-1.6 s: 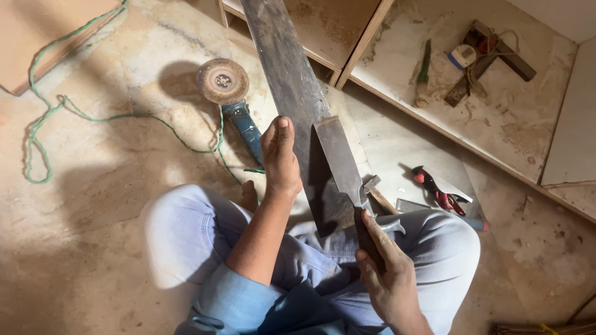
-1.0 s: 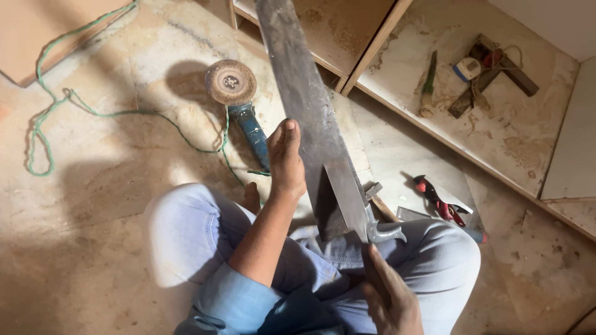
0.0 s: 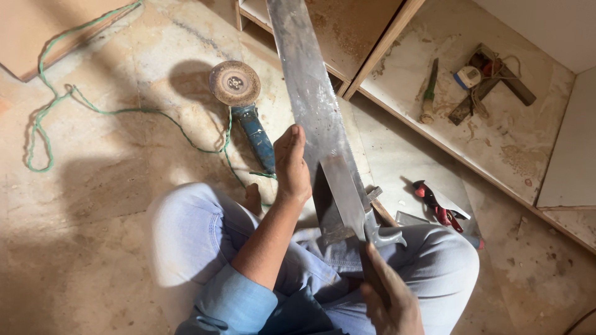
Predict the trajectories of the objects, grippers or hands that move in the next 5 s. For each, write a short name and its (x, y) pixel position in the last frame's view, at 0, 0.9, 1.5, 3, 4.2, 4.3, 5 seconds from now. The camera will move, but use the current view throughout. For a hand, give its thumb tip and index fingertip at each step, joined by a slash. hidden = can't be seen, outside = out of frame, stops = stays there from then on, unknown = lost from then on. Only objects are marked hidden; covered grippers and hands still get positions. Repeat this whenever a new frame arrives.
steel hand saw with gray handle: (312, 100) (311, 93) (313, 98) (322, 95) (319, 91) (318, 96) (323, 84)
wide chisel with dark wooden handle: (357, 229) (346, 192) (342, 224) (348, 217) (356, 188) (359, 213) (360, 181)
left hand: (296, 126)/(297, 151) (292, 133)/(311, 134) (262, 143)/(309, 118) (270, 144)/(322, 123) (308, 136)/(320, 150) (305, 137)/(321, 136) (314, 132)/(325, 133)
right hand: (365, 287)/(371, 247) (357, 263)/(366, 223) (352, 281)/(357, 240) (352, 274)/(360, 233) (362, 263)/(375, 219) (364, 273)/(375, 227) (364, 248)/(377, 204)

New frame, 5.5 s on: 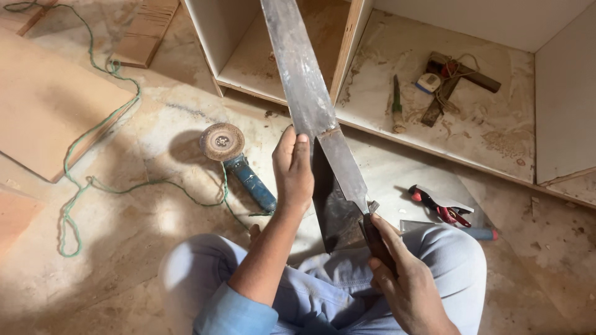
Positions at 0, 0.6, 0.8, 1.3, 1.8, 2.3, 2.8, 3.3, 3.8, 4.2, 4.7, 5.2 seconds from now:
steel hand saw with gray handle: (313, 114) (312, 115) (307, 107) (309, 115) (310, 112) (301, 105) (305, 104) (297, 106) (306, 112) (302, 112) (305, 112) (307, 109)
wide chisel with dark wooden handle: (359, 200) (358, 201) (354, 182) (352, 197) (352, 191) (349, 173) (352, 179) (344, 171) (356, 189) (347, 184) (349, 192) (349, 193)
left hand: (304, 132)/(318, 131) (302, 139)/(314, 135) (301, 139)/(314, 133) (297, 139)/(313, 135) (302, 139)/(315, 133) (298, 141)/(311, 137) (300, 140)/(313, 124) (297, 145)/(308, 127) (294, 140)/(306, 128) (295, 141)/(307, 125) (296, 139)/(310, 129) (297, 141)/(307, 120)
right hand: (374, 270)/(379, 224) (366, 262)/(370, 212) (367, 247)/(369, 201) (361, 256)/(363, 208) (362, 252)/(367, 205) (364, 237)/(364, 191) (366, 244)/(367, 198) (354, 232)/(361, 187) (365, 247)/(371, 206) (357, 246)/(362, 200) (361, 254)/(362, 202) (358, 253)/(363, 204)

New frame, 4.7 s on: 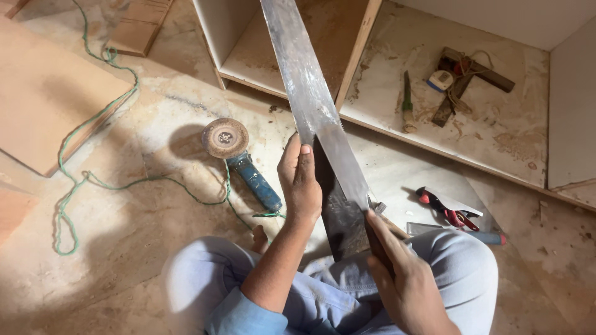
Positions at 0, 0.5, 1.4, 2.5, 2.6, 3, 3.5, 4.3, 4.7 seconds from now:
steel hand saw with gray handle: (315, 114) (317, 110) (313, 112) (321, 108) (323, 104) (323, 107) (319, 103) stops
wide chisel with dark wooden handle: (359, 198) (359, 200) (359, 155) (350, 191) (349, 170) (347, 172) (344, 164) (345, 182) (349, 177)
left hand: (305, 142)/(319, 131) (307, 145)/(316, 122) (313, 146)/(323, 127) (312, 153)/(314, 123) (314, 153)/(318, 125) (316, 149)/(316, 126) (313, 143)/(316, 121) (306, 147)/(309, 118) (311, 152)/(311, 120)
right hand: (371, 263)/(373, 209) (369, 263)/(374, 212) (372, 228)/(378, 179) (358, 253)/(363, 204) (363, 242)/(369, 196) (361, 241)/(364, 193) (358, 233)/(362, 187) (358, 247)/(360, 200) (361, 243)/(364, 194)

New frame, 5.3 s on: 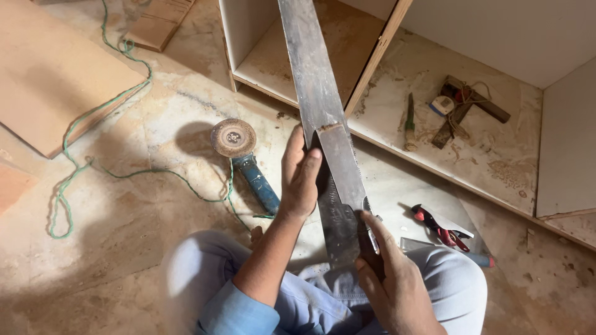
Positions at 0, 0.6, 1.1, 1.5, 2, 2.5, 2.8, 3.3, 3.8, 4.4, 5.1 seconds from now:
steel hand saw with gray handle: (323, 116) (319, 118) (319, 118) (316, 117) (309, 123) (312, 124) (307, 128) stops
wide chisel with dark wooden handle: (355, 201) (352, 213) (349, 202) (350, 193) (348, 173) (346, 193) (347, 174) (343, 183) (340, 191) (347, 166) (354, 166)
left hand: (318, 151)/(326, 119) (307, 145)/(320, 121) (308, 146)/(320, 127) (308, 146)/(319, 126) (305, 145)/(316, 124) (303, 141)/(313, 127) (302, 141)/(314, 128) (299, 142)/(306, 121) (301, 144)/(307, 126) (300, 144)/(307, 125) (300, 144)/(306, 122)
right hand: (358, 267)/(369, 212) (348, 243)/(352, 192) (351, 240)/(354, 188) (350, 229)/(353, 176) (351, 214)/(355, 162) (346, 224)/(346, 178) (351, 208)/(352, 162) (346, 214)/(346, 165) (341, 214)/(342, 169) (353, 200)/(352, 150) (359, 203)/(359, 152)

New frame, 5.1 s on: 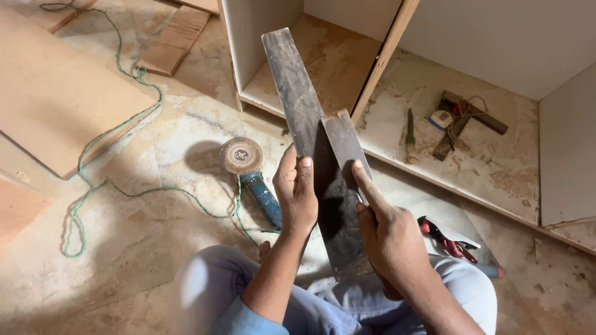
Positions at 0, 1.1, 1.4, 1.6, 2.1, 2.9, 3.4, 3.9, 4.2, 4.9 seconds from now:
wide chisel with dark wooden handle: (359, 177) (358, 170) (360, 183) (355, 164) (355, 154) (353, 152) (347, 131) (355, 156) (364, 198) (359, 187)
right hand: (364, 213)/(363, 163) (364, 203)/(362, 156) (363, 212)/(360, 165) (361, 196)/(359, 150) (361, 187)/(358, 139) (359, 186)/(354, 136) (356, 165)/(350, 114) (364, 191)/(358, 140) (366, 224)/(363, 174) (366, 218)/(361, 167)

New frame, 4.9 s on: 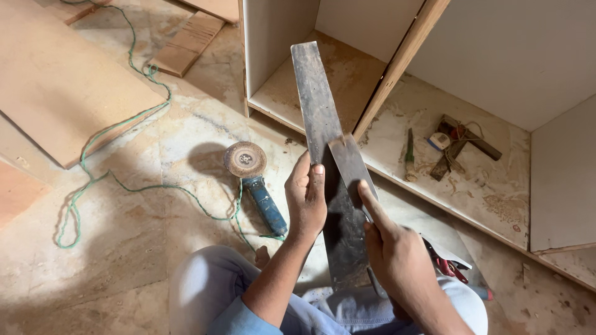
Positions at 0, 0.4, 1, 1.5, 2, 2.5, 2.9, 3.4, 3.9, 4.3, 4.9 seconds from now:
wide chisel with dark wooden handle: (363, 197) (362, 215) (359, 201) (360, 206) (354, 208) (348, 195) (349, 196) (347, 188) (345, 178) (344, 176) (343, 187)
right hand: (368, 228)/(366, 178) (365, 244)/(363, 198) (365, 231)/(362, 181) (365, 237)/(362, 189) (360, 238)/(357, 191) (355, 224)/(352, 177) (357, 225)/(352, 178) (352, 217)/(352, 172) (352, 206)/(351, 160) (352, 206)/(351, 158) (349, 215)/(345, 165)

